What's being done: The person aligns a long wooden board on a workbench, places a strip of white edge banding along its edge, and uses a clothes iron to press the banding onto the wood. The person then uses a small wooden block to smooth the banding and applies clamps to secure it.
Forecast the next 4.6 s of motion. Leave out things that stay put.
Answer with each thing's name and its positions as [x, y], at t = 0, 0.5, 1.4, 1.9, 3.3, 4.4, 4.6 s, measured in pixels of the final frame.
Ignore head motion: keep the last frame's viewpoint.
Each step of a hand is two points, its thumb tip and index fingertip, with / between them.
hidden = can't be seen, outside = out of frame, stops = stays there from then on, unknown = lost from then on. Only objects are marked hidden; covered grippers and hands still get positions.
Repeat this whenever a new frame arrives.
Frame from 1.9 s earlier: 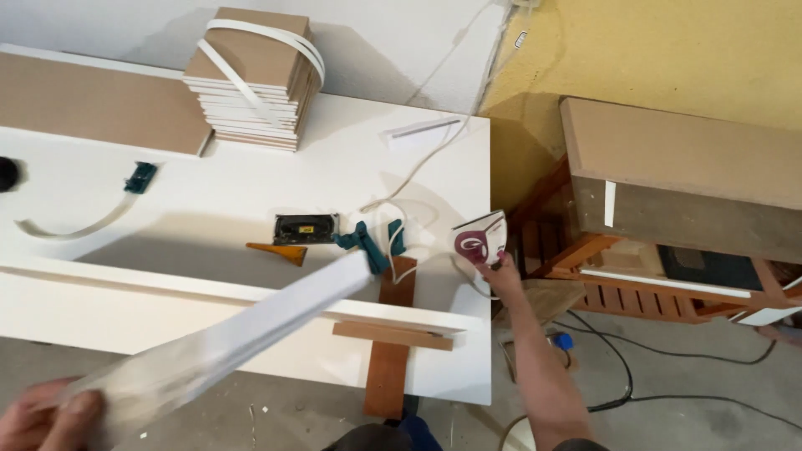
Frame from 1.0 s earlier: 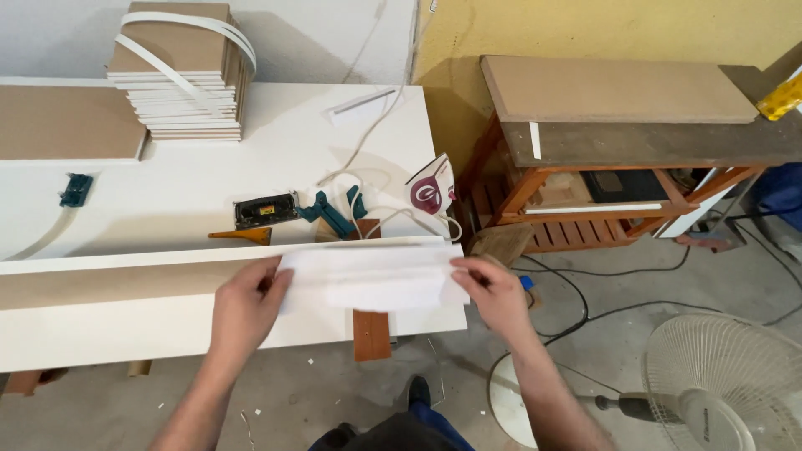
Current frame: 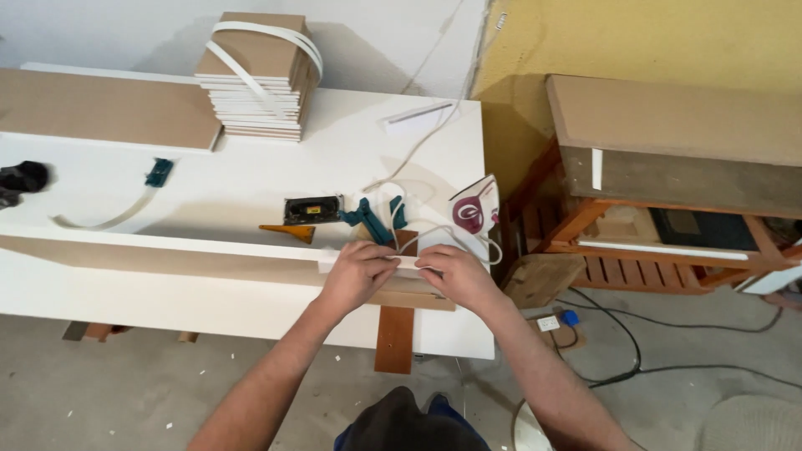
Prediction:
white and purple clothes iron: [474, 209] [474, 209] [474, 209] [474, 209] [493, 248] [423, 272] [407, 273]
white paper sheet: [403, 267] [375, 265] [414, 263] [428, 271] [421, 272] [378, 272] [366, 271]
left hand: [391, 268]/[397, 267] [338, 265]/[347, 261] [406, 269]/[404, 267] [400, 274]/[400, 274] [403, 279]/[401, 273] [336, 275]/[340, 271] [331, 276]/[334, 271]
right hand: [423, 273]/[419, 267] [422, 271]/[423, 270] [440, 267]/[436, 261] [460, 267]/[464, 259] [497, 258]/[508, 234] [433, 297]/[438, 256] [416, 298]/[422, 260]

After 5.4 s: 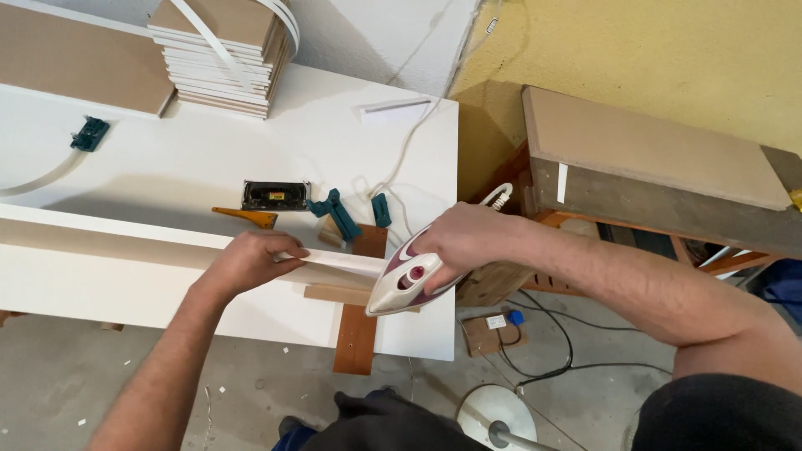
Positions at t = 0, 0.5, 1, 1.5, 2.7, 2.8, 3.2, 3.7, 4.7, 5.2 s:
white and purple clothes iron: [417, 272] [410, 274] [351, 266] [327, 263] [252, 247] [239, 246] [196, 242] [171, 235] [142, 226] [47, 216]
white paper sheet: [355, 264] [354, 266] [317, 258] [300, 256] [240, 246] [231, 245] [201, 240] [182, 234] [147, 225] [79, 214]
left hand: [300, 264]/[305, 259] [301, 264]/[307, 257] [285, 259]/[289, 255] [269, 258]/[272, 254] [218, 253]/[219, 256] [209, 252]/[209, 254] [173, 247]/[176, 249] [154, 245]/[156, 247] [117, 239]/[123, 242] [45, 228]/[53, 231]
right hand: [424, 299]/[439, 262] [421, 301]/[430, 261] [360, 292]/[374, 254] [334, 290]/[347, 252] [259, 269]/[270, 242] [247, 268]/[258, 241] [201, 266]/[225, 233] [176, 264]/[201, 226] [129, 248]/[168, 223] [33, 241]/[88, 210]

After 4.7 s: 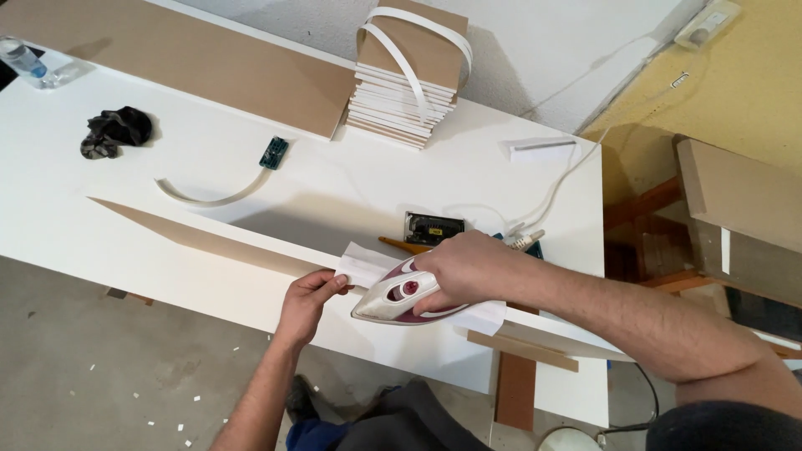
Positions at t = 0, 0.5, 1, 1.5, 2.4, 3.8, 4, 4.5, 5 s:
white and purple clothes iron: [417, 289] [343, 272] [268, 248] [232, 239] [226, 236] [115, 206] [112, 205] [156, 209] [166, 210]
white paper sheet: [368, 267] [316, 251] [260, 234] [186, 219] [180, 218] [140, 199] [141, 198] [152, 206] [140, 206]
left hand: [345, 278]/[346, 280] [289, 261]/[291, 263] [229, 242]/[233, 243] [137, 213]/[133, 194] [126, 218]/[131, 212] [86, 198]/[92, 188] [113, 199]/[110, 203] [106, 201]/[97, 202] [109, 197]/[104, 199]
right hand: [414, 313]/[430, 284] [336, 297]/[364, 265] [257, 270]/[291, 243] [220, 260]/[259, 233] [213, 259]/[250, 233] [94, 222]/[126, 192] [89, 222]/[123, 193] [129, 226]/[170, 200] [134, 211]/[188, 192]

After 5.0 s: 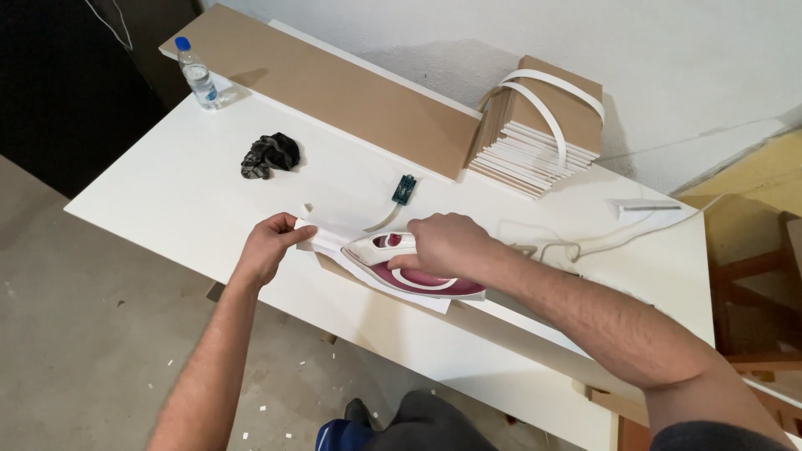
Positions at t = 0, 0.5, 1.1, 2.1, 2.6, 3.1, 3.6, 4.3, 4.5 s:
white and purple clothes iron: [410, 262] [401, 258] [400, 258] [327, 227] [315, 226] [314, 227] [313, 226] [328, 235] [340, 242]
white paper sheet: [333, 242] [324, 234] [417, 294] [391, 273] [387, 273] [385, 273] [384, 273] [392, 277] [395, 281]
left hand: [315, 232]/[306, 232] [328, 260]/[305, 244] [432, 310]/[429, 307] [433, 303]/[420, 318] [430, 305]/[419, 314] [428, 302]/[415, 313] stops
right hand: [393, 263]/[420, 245] [377, 260]/[409, 240] [375, 261]/[405, 239] [292, 227]/[333, 214] [281, 225]/[324, 214] [280, 225]/[322, 214] [278, 225]/[321, 214] [296, 234]/[337, 220] [309, 242]/[346, 225]

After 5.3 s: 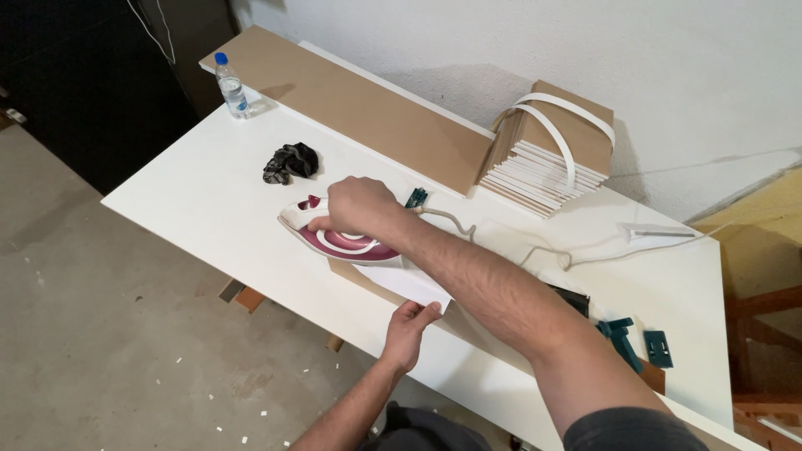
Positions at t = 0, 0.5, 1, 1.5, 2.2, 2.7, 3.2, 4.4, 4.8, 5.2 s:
white and purple clothes iron: [338, 231] [362, 247] [385, 240] [421, 269] [455, 290] [505, 314] [550, 339] [673, 398] [719, 420] [776, 449]
white paper sheet: [400, 278] [415, 291] [427, 290] [445, 305] [464, 322] [499, 341] [530, 359] [626, 408] [667, 430] [689, 441]
left hand: [439, 304]/[430, 317] [443, 314]/[441, 313] [468, 319]/[463, 325] [468, 321]/[467, 316] [494, 336]/[490, 334] [529, 356]/[523, 353] [561, 375]/[555, 368] [662, 424]/[653, 417] [705, 450]/[695, 437] outside/[716, 450]
right hand: [306, 229]/[347, 220] [330, 245]/[364, 227] [358, 237]/[400, 229] [397, 269]/[425, 249] [433, 290]/[458, 269] [487, 318]/[506, 293] [535, 346]/[549, 317] [666, 410]/[663, 372] [711, 429]/[707, 395] outside/[762, 420]

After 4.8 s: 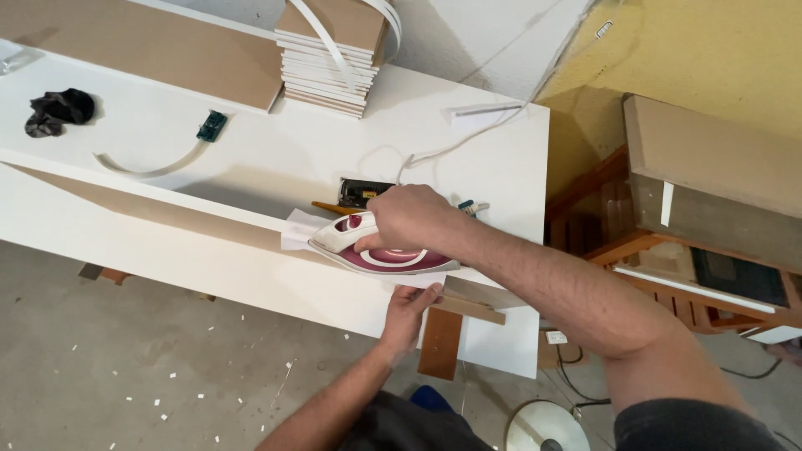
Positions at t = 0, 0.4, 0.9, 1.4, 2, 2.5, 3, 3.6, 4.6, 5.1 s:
white and purple clothes iron: [381, 243] [429, 256] [514, 274] [561, 282] [574, 284] [576, 288] [506, 267] [342, 234] [301, 232] [430, 267]
white paper sheet: [411, 278] [447, 286] [404, 256] [454, 266] [475, 270] [493, 273] [424, 254] [279, 219] [239, 216] [357, 245]
left hand: [441, 286]/[440, 279] [477, 294]/[475, 289] [542, 310]/[539, 307] [593, 324]/[588, 340] [448, 280]/[454, 283] [460, 281]/[462, 288] [394, 258]/[395, 266] [247, 222]/[250, 231] [360, 267]/[361, 278] [468, 300]/[471, 305]
right hand: [355, 250]/[382, 226] [410, 265]/[429, 235] [499, 287]/[508, 256] [545, 299]/[559, 269] [572, 299]/[577, 273] [583, 309]/[582, 275] [507, 285]/[505, 255] [327, 249]/[341, 217] [287, 246]/[299, 213] [427, 285]/[434, 253]

